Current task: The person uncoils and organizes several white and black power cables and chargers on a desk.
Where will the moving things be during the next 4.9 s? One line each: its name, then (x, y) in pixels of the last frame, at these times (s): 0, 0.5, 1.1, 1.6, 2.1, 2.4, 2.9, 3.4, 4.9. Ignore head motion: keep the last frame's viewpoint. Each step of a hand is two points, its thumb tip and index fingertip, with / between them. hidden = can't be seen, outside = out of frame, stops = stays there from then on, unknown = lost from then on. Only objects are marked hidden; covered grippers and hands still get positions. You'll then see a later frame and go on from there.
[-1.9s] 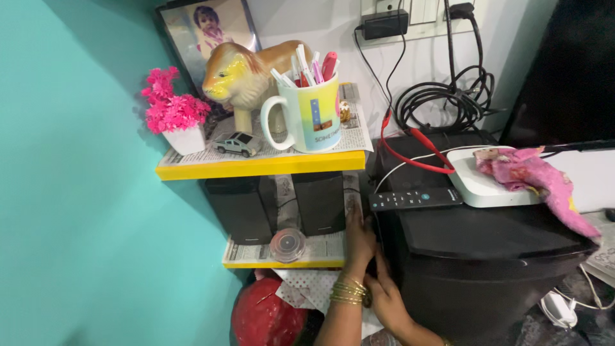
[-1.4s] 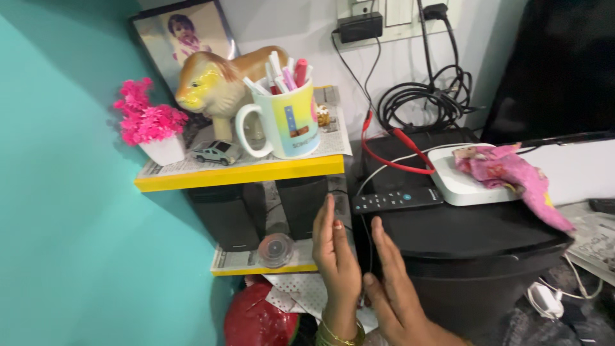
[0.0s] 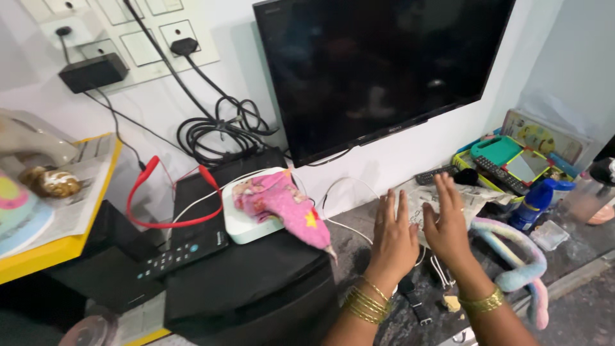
white USB cable: (351, 202) (364, 196) (368, 201) (386, 223) (414, 205) (415, 231) (417, 233) (431, 240) (408, 254)
left hand: (416, 224)/(401, 191) (400, 236)/(386, 207) (396, 242)/(381, 215) (391, 227)/(369, 204) (384, 221)/(384, 215) (380, 236)/(387, 227) (405, 266)/(407, 261) (397, 252)/(404, 238) (403, 252)/(401, 249)
right hand: (426, 207)/(438, 177) (395, 244)/(396, 239) (392, 242)/(396, 239) (408, 195)/(398, 187) (450, 222)/(448, 241) (497, 225)/(477, 226) (415, 233)/(413, 219) (463, 219)/(450, 220) (416, 238)/(414, 260)

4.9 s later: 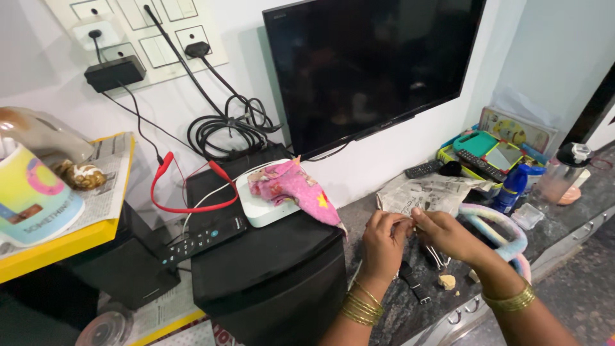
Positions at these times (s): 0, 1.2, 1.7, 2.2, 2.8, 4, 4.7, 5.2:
white USB cable: (411, 223) (415, 244) (402, 206) (387, 230) (400, 231) (408, 240) (414, 242) (403, 235)
left hand: (408, 221)/(405, 218) (387, 231)/(389, 222) (395, 240)/(390, 228) (408, 251)/(368, 209) (387, 227)/(396, 231) (391, 221)/(399, 221) (402, 227)/(400, 227) (396, 228)/(393, 234)
right hand: (415, 212)/(415, 233) (427, 215)/(422, 239) (408, 212)/(402, 209) (403, 218)/(391, 235) (421, 220)/(415, 217) (419, 243)/(413, 237) (414, 244)/(423, 218) (458, 219)/(458, 211)

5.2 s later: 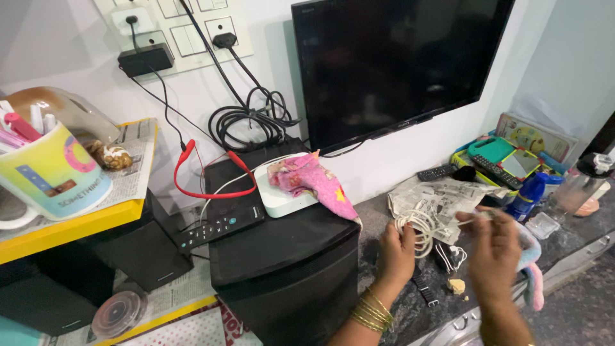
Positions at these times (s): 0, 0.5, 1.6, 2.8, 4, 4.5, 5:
white USB cable: (419, 232) (419, 233) (428, 235) (412, 225) (374, 235) (373, 243) (373, 243)
white charger with attached cable: (242, 176) (242, 176) (242, 176) (242, 176) (242, 176) (246, 171) (373, 185)
left hand: (412, 224)/(408, 231) (403, 218)/(410, 225) (417, 225)/(413, 230) (400, 220)/(399, 219) (387, 273)/(365, 249) (388, 280)/(360, 253) (413, 244)/(387, 216)
right hand: (477, 219)/(477, 210) (436, 242)/(429, 235) (423, 242)/(447, 221) (436, 230)/(433, 222) (380, 241)/(382, 231) (330, 245)/(323, 232) (362, 199)/(363, 188)

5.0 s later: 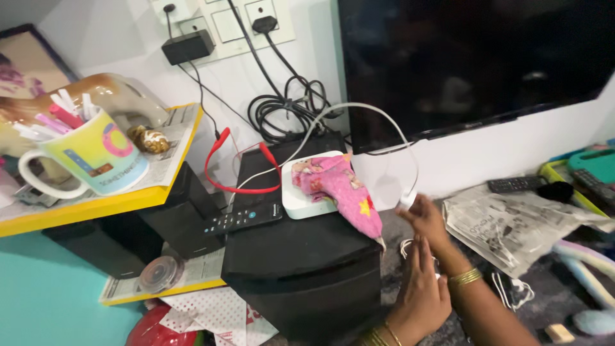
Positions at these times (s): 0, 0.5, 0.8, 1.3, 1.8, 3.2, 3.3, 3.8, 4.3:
white charger with attached cable: (406, 200) (496, 200) (517, 248) outside outside (517, 214) (531, 224) (482, 231) (530, 245)
left hand: (444, 278)/(419, 239) (441, 229)/(435, 184) (422, 180)/(416, 136) (353, 130)/(337, 108) (397, 158)/(396, 128) (404, 175)/(388, 175) (396, 172)/(379, 168) (457, 291)/(463, 283) outside
right hand: (399, 210)/(404, 197) (490, 209)/(489, 179) (519, 253)/(504, 210) outside outside (529, 183)/(543, 172) (555, 191)/(567, 181) (503, 203)/(508, 190) (529, 228)/(539, 206)

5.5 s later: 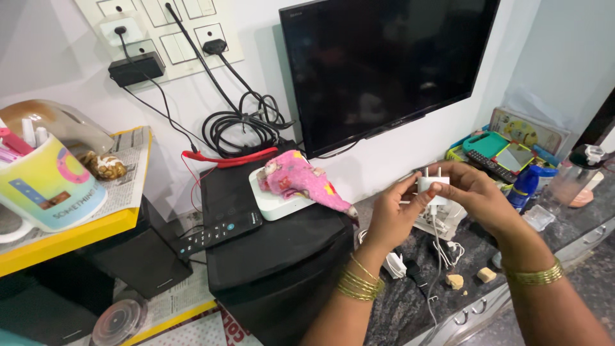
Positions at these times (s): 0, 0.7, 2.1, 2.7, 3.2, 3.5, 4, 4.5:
white charger with attached cable: (433, 189) (435, 209) (437, 213) (408, 200) (414, 212) (442, 228) (409, 207) (420, 219)
left hand: (430, 191)/(422, 173) (427, 212)/(422, 191) (431, 220)/(430, 197) (408, 201)/(398, 183) (415, 219)/(410, 199) (431, 238)/(435, 216) (403, 211)/(399, 194) (418, 222)/(413, 204)
right hand: (437, 186)/(429, 174) (444, 223)/(447, 212) (446, 207)/(437, 212) (433, 254)/(422, 242) (450, 241)/(441, 234) (450, 201)/(452, 198) (409, 243)/(403, 244) (457, 235)/(456, 225)

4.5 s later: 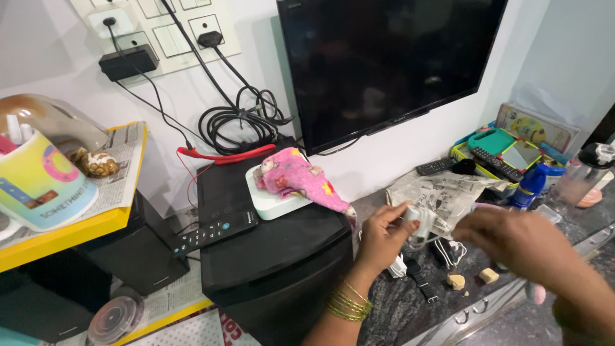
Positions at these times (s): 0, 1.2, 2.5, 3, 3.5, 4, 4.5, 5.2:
white charger with attached cable: (418, 221) (436, 232) (410, 214) (413, 220) (412, 224) (408, 225) (410, 224) (433, 230)
left hand: (416, 224)/(412, 205) (429, 238)/(430, 217) (399, 215)/(399, 205) (405, 224)/(405, 211) (411, 232)/(405, 213) (413, 234)/(402, 216) (403, 226)/(401, 210) (430, 244)/(419, 211)
right hand: (456, 238)/(455, 228) (471, 221)/(470, 210) (449, 234)/(457, 227) (436, 244)/(433, 228) (428, 247)/(431, 229) (419, 239)/(436, 225) (433, 236)/(430, 227) (459, 249)/(472, 236)

